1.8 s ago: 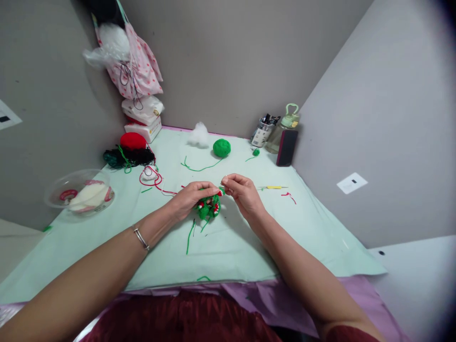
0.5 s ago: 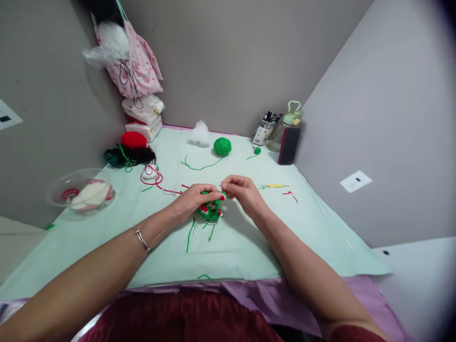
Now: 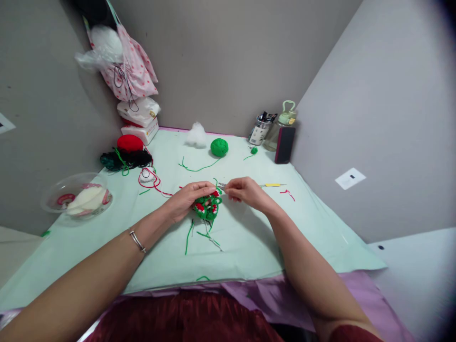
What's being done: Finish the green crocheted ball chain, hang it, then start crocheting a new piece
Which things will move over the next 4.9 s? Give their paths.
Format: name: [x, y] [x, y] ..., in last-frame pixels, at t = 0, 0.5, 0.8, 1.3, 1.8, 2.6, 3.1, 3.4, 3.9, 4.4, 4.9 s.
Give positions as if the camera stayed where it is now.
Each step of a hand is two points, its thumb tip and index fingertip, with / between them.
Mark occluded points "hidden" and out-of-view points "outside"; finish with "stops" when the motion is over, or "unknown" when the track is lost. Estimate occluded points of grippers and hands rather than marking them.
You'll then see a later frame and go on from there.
green crocheted ball chain with red and white trim: [207, 206] [207, 207] [209, 208] [205, 202] [203, 195] [206, 201] [206, 202] [203, 193] [211, 189] [214, 190] [221, 196]
orange thread snips: [224, 186] [225, 187] [226, 187] [226, 187] [224, 181] [222, 189] [222, 185] [229, 177] hidden hidden hidden
left hand: [219, 189]/[213, 197] [221, 193]/[218, 200] [221, 194]/[216, 197] [218, 191]/[221, 184] [213, 185]/[216, 174] [217, 193]/[221, 181] [217, 191]/[221, 179] [210, 181]/[211, 171] [209, 179]/[210, 174] [217, 188]/[209, 183] [219, 190]/[218, 189]
right hand: [224, 192]/[227, 195] [217, 185]/[219, 189] [219, 181]/[225, 187] [229, 188]/[228, 185] [230, 179]/[224, 188] [222, 186]/[230, 200] [224, 179]/[221, 195] [228, 177]/[228, 180] [224, 179]/[224, 181] [223, 178]/[225, 181] [229, 172]/[231, 179]

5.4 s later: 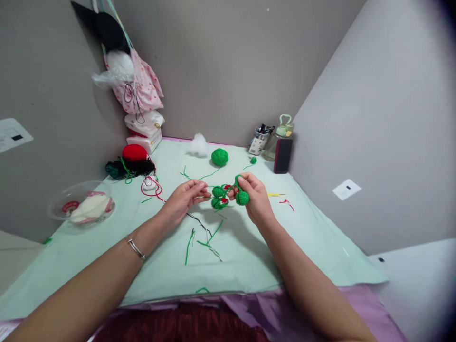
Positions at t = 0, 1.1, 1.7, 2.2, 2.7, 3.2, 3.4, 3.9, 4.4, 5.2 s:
green crocheted ball chain with red and white trim: [227, 195] [246, 186] [237, 193] [245, 186] [243, 189] [244, 187] [244, 187] [232, 194] [234, 190] [234, 185]
bunch of green and black yarn scraps: [209, 238] [209, 238] [209, 238] [209, 238] [211, 226] [188, 186] [195, 185] [195, 185] [195, 185] hidden
short green yarn strand: [209, 187] [214, 201] [216, 205] [217, 209] stops
left hand: [208, 181]/[207, 188] [213, 194]/[214, 198] [227, 214]/[229, 210] [204, 185]/[196, 170] [205, 240]/[209, 236] [186, 189]/[183, 185] [199, 187]/[199, 179] [224, 213]/[227, 192] [221, 206]/[222, 191] [210, 187]/[211, 182]
right hand: [237, 176]/[239, 182] [250, 168]/[253, 177] [243, 177]/[242, 181] [248, 169]/[251, 176] [247, 173]/[248, 179] [249, 172]/[249, 178] [248, 173]/[248, 178] [238, 179]/[238, 184] [244, 175]/[245, 180] [246, 172]/[249, 177]

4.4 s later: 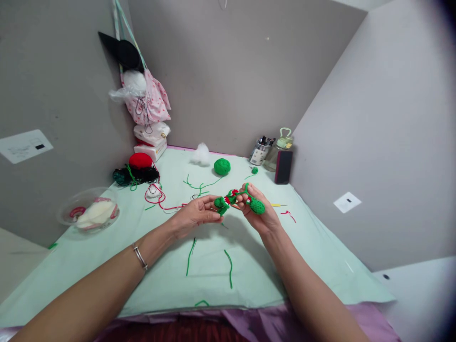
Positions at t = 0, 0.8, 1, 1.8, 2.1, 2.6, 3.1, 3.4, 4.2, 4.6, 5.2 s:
green crocheted ball chain with red and white trim: [237, 200] [237, 196] [236, 195] [207, 221] stops
orange thread snips: hidden [237, 206] [236, 206] [228, 200] [231, 196] [219, 201] [219, 203] [219, 204] [229, 199] stops
left hand: [224, 216]/[224, 201] [213, 197]/[214, 192] [212, 196]/[214, 192] [210, 196]/[211, 195] [210, 200]/[208, 191] [212, 204]/[209, 193] [214, 207]/[209, 189] [215, 207]/[209, 188] [211, 204]/[209, 190] [206, 203]/[208, 193] [209, 202]/[211, 198]
right hand: [246, 186]/[247, 191] [248, 183]/[251, 188] [249, 183]/[251, 188] [237, 206]/[231, 205] [239, 200]/[231, 199] [220, 205]/[220, 204] [220, 206]/[221, 210] [221, 205]/[221, 209] [228, 202]/[229, 196] [227, 206]/[224, 202] [222, 218]/[221, 220]

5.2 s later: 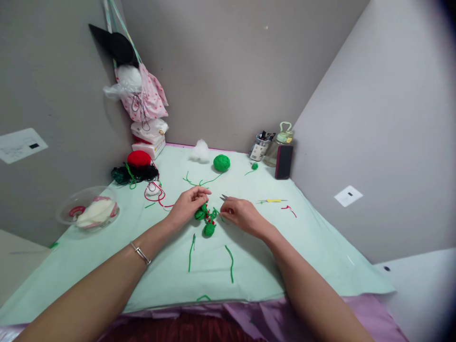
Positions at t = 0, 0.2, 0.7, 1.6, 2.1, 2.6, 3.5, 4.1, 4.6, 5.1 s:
small green crocheted ball with yarn tail: [254, 166] [254, 166] [254, 166] [254, 166] [253, 164] [240, 158] [220, 181] [221, 180] [225, 184] [214, 197]
left hand: [208, 198]/[211, 195] [211, 198]/[212, 200] [214, 206]/[217, 202] [218, 203]/[214, 211] [218, 201]/[214, 209] [216, 198]/[214, 200] [227, 205]/[221, 213] [228, 206]/[228, 219] [223, 199]/[227, 210] [214, 196]/[223, 190]
right hand: [222, 213]/[221, 216] [224, 217]/[224, 223] [225, 207]/[224, 210] [220, 207]/[218, 207] [251, 162]/[252, 162] [244, 154]/[242, 153] [231, 180]/[227, 183] [229, 181]/[227, 185] [231, 184]/[228, 187] [221, 196]/[221, 200]

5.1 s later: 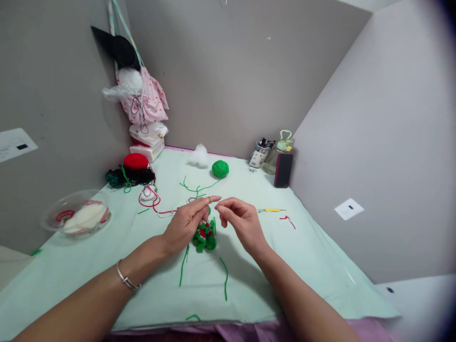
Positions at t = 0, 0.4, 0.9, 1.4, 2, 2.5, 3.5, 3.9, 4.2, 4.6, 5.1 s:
left hand: [209, 206]/[220, 199] [209, 210]/[222, 198] [211, 212]/[224, 199] [210, 213]/[223, 198] [209, 213]/[223, 199] [207, 213]/[220, 202] [204, 214]/[216, 204] [204, 214]/[216, 206] stops

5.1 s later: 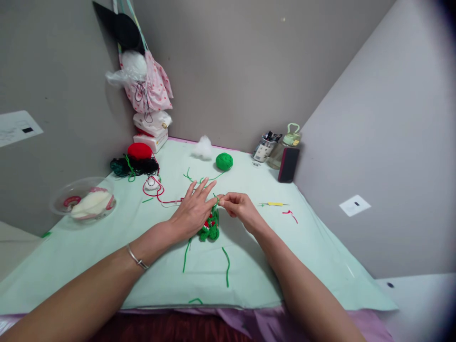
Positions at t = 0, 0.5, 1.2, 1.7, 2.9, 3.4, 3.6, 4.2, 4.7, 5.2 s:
green crocheted ball chain with red and white trim: [209, 227] [209, 227] [209, 227] [209, 227] [209, 227] [209, 227] [209, 227] [209, 227] [210, 229] [206, 205]
small green crocheted ball with yarn tail: hidden [208, 208] [207, 209] [208, 208] [214, 201] [211, 206] [214, 208] [230, 213] [228, 219] [222, 222]
left hand: [207, 206]/[220, 200] [210, 198]/[214, 197] [213, 197]/[211, 200] [209, 198]/[205, 201] [206, 193]/[201, 194] [214, 205]/[214, 193] [219, 207]/[217, 197] [214, 198]/[215, 194] [219, 219]/[216, 217] [214, 193]/[210, 194]
right hand: [218, 201]/[221, 207] [216, 200]/[217, 204] [216, 202]/[214, 205] [220, 200]/[218, 204] [222, 197]/[221, 201] [220, 197]/[220, 201] [224, 194]/[226, 197] [243, 185]/[246, 186] [235, 186]/[235, 188] [228, 192]/[231, 196]

